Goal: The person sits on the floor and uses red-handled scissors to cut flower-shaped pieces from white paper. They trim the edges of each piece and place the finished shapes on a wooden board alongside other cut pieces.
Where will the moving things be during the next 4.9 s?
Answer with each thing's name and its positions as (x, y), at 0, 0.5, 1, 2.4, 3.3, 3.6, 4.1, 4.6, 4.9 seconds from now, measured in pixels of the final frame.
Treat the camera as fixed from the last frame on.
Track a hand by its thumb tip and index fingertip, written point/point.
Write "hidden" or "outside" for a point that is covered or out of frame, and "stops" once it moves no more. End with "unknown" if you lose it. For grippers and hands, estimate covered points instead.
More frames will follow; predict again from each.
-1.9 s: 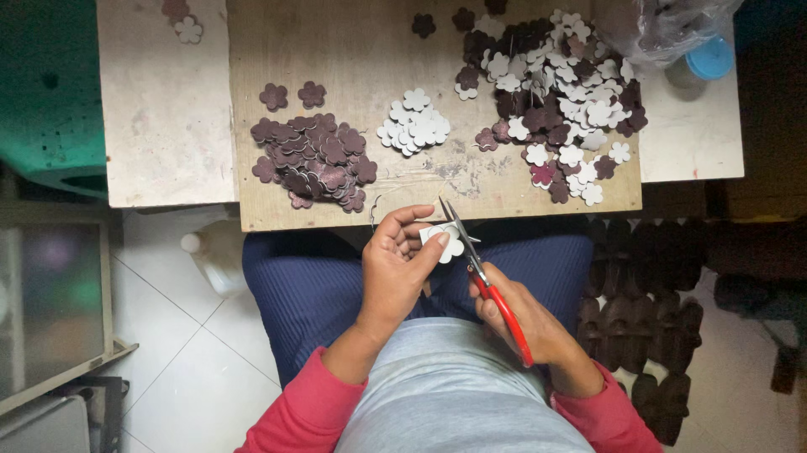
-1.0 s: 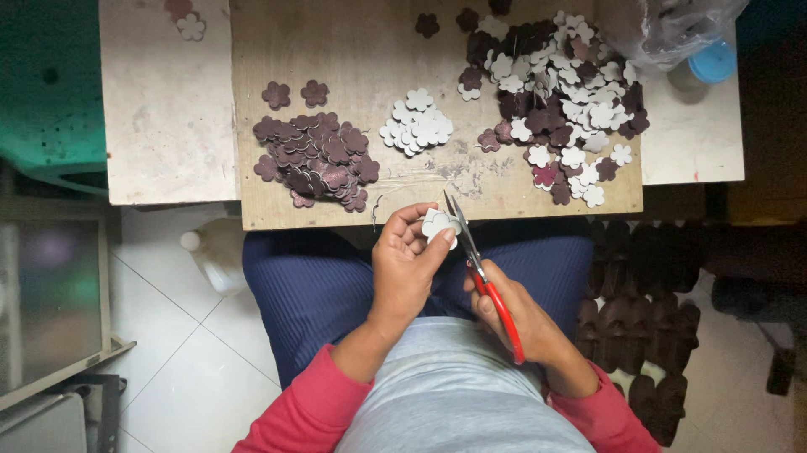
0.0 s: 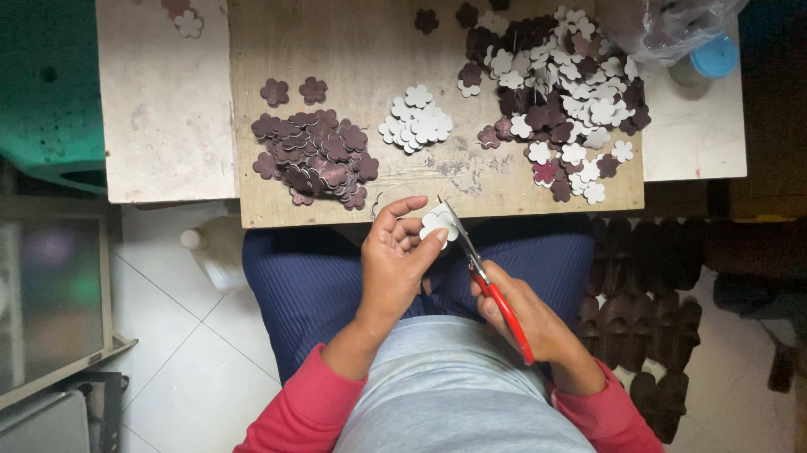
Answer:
white paper flower: (439, 225) (440, 220) (445, 225) (451, 229) (467, 236) (467, 238) (466, 241) (455, 240) (449, 240)
left hand: (441, 233)/(423, 200) (445, 231)/(425, 198) (452, 236)/(433, 203) (448, 236)/(438, 218) (469, 242)/(465, 243) (469, 241)/(463, 242) (466, 242)/(460, 225) (455, 240)/(449, 220) (448, 237)/(443, 218)
right hand: (480, 299)/(477, 294) (476, 298)/(476, 291) (479, 297)/(469, 285) (485, 297)/(463, 279) (488, 298)/(464, 244) (482, 297)/(469, 270) (485, 301)/(466, 259) (478, 298)/(470, 281) (477, 301)/(472, 289)

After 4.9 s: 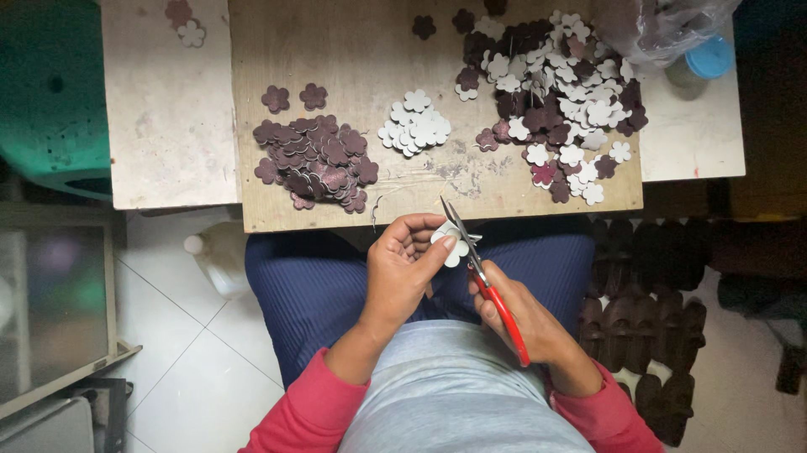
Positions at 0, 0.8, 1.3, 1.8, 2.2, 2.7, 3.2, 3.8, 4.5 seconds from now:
white paper flower: (450, 243) (437, 235) (445, 237) (439, 236) (437, 230) (440, 230) (437, 227) (437, 227) (462, 236)
left hand: (449, 241)/(444, 221) (442, 237)/(429, 215) (453, 242)/(438, 219) (446, 239)/(432, 213) (441, 233)/(424, 205) (446, 237)/(426, 203) (441, 233)/(415, 194) (437, 230)/(413, 193) (462, 244)/(457, 238)
right hand: (478, 304)/(473, 292) (472, 302)/(473, 298) (477, 300)/(462, 281) (476, 300)/(472, 289) (477, 300)/(472, 291) (477, 299)/(473, 287) (476, 302)/(483, 296) (478, 306)/(472, 294) (483, 298)/(457, 254)

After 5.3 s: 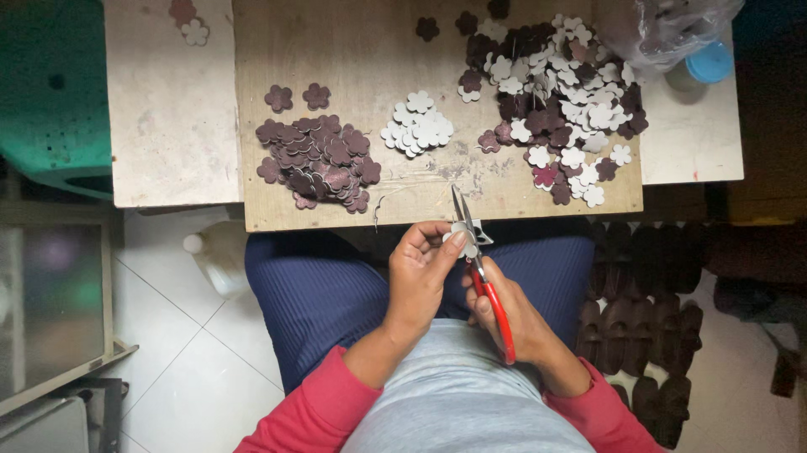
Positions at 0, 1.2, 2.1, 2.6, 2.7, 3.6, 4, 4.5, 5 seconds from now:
red-handled scissors: (479, 271) (484, 275) (486, 282) (485, 279) (487, 276) (517, 227) (629, 101) (588, 125) (625, 107)
white paper flower: (462, 239) (456, 245) (439, 243) (434, 237) (436, 233) (410, 144) hidden hidden hidden
pile of brown and white flower cutouts: (559, 103) (559, 103) (559, 103) (559, 103) (559, 103) (559, 103) (547, 102) (519, 97) (529, 101)
left hand: (460, 239)/(455, 232) (456, 245)/(451, 227) (442, 239)/(436, 218) (437, 236)/(431, 214) (434, 235)/(428, 212) (431, 149)/(401, 111) (448, 194)/(426, 144) (447, 211)/(447, 171) (462, 214)/(440, 157)
right hand: (477, 299)/(464, 279) (482, 299)/(474, 286) (480, 304)/(482, 300) (476, 302)/(489, 301) (480, 298)/(488, 298) (482, 251)/(496, 244) (541, 124)/(598, 115) (500, 164)/(548, 138) (561, 141)/(596, 125)

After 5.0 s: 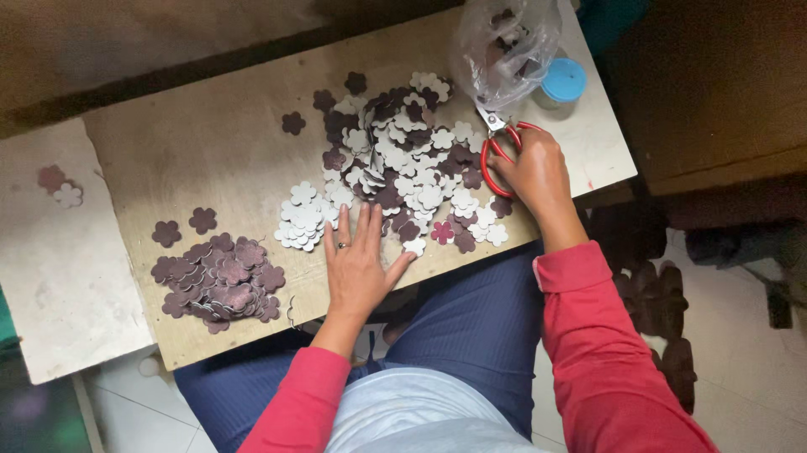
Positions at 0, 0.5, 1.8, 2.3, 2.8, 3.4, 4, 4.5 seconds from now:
small clear glue jar: (556, 93) (556, 93) (387, 268) (391, 261) (382, 254) stops
round blue lid: (564, 79) (564, 79) (392, 260) (442, 205) (510, 153) (500, 160) stops
thin paper scrap: (290, 310) (290, 310) (290, 310) (290, 310) (290, 310) (290, 310) (290, 310) (378, 296)
left hand: (412, 250)/(374, 203) (407, 247)/(388, 207) (407, 272)/(391, 223) (418, 268)/(396, 223) (421, 263)/(371, 211) (347, 200)/(334, 180) (349, 216)/(324, 186) (402, 288)/(395, 273)
right hand: (486, 154)/(514, 130) (581, 95)/(608, 84) (401, 272)/(402, 216) (463, 175)/(448, 183) (525, 135)/(556, 96) (481, 249)/(485, 248) (506, 172)/(516, 171) (437, 276)/(434, 263)

